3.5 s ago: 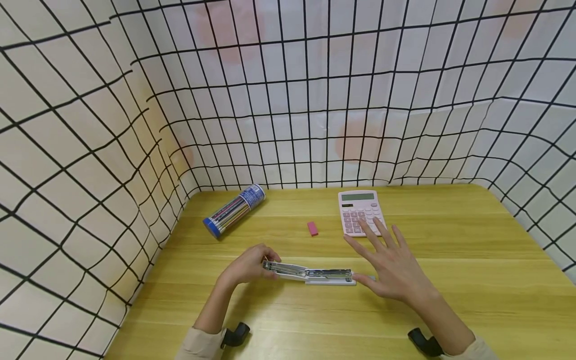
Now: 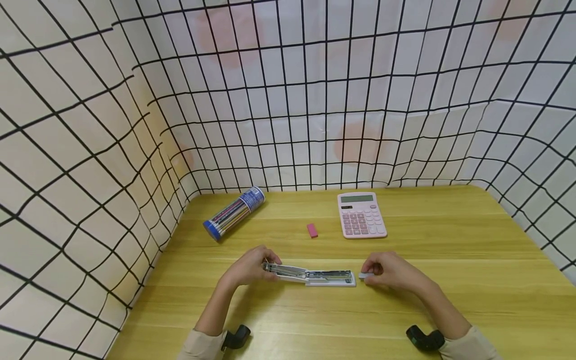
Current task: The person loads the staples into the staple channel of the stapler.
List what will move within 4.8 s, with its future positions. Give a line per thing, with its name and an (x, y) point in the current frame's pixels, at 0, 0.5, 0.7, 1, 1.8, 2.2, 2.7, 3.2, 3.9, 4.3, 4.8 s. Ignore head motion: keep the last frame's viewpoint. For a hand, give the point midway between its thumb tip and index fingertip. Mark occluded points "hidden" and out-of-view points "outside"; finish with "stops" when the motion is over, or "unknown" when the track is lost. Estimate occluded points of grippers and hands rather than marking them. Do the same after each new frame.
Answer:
silver strip of staples: (366, 275) (364, 272) (361, 271) (358, 271) (353, 271) (350, 272) (345, 272) stops
right hand: (367, 277) (364, 273) (362, 271) (360, 272) (354, 272) (350, 273) (346, 272) (343, 273) (346, 274) stops

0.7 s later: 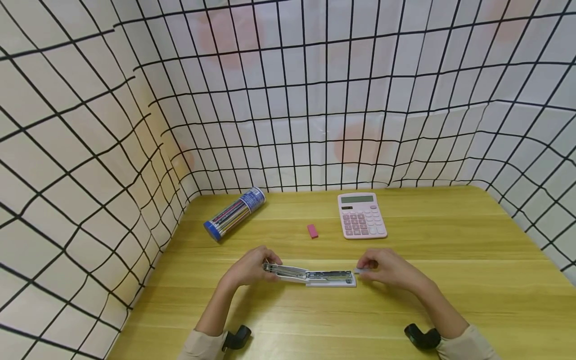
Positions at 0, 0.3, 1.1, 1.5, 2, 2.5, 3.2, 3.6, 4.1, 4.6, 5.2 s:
silver strip of staples: (362, 271) (359, 271) (354, 272) (350, 272) (345, 273) stops
right hand: (363, 272) (360, 272) (355, 273) (351, 273) (346, 273) (344, 274) (347, 274) (350, 276) stops

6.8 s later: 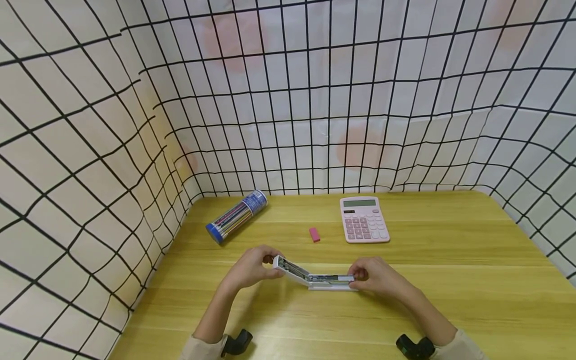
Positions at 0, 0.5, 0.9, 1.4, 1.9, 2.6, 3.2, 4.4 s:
white stapler: (314, 280) (318, 279) (319, 279) (322, 279) (323, 278) (328, 277) (333, 277) (333, 279)
left hand: (288, 267) (302, 262) (307, 262) (314, 262) (318, 260) (336, 265) (344, 271) (339, 270)

